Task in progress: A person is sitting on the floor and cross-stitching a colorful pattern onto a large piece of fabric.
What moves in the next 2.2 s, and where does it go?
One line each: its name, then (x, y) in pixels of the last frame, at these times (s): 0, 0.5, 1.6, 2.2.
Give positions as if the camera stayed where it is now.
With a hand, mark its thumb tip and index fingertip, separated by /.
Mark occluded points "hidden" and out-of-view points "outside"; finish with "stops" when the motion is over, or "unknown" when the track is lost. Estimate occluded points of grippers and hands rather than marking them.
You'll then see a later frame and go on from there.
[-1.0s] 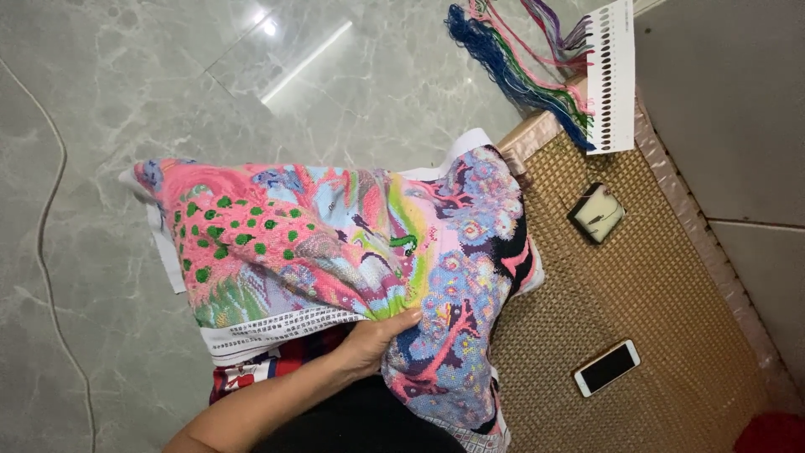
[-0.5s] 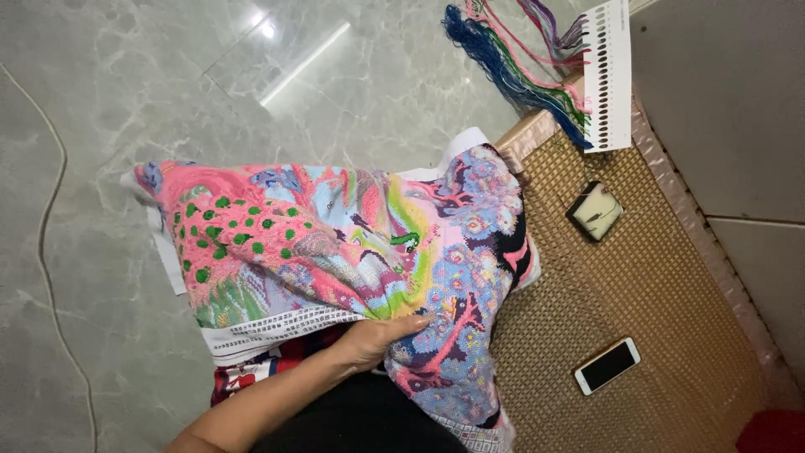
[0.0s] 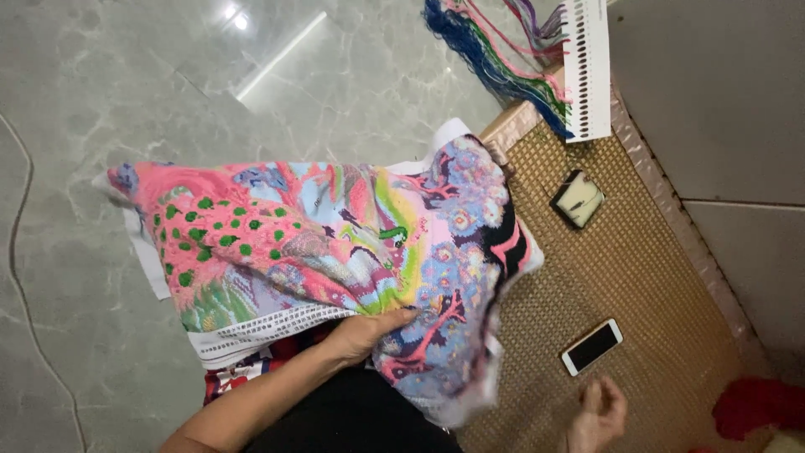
right hand: (585, 380)/(594, 372) (425, 312)/(426, 301) stops

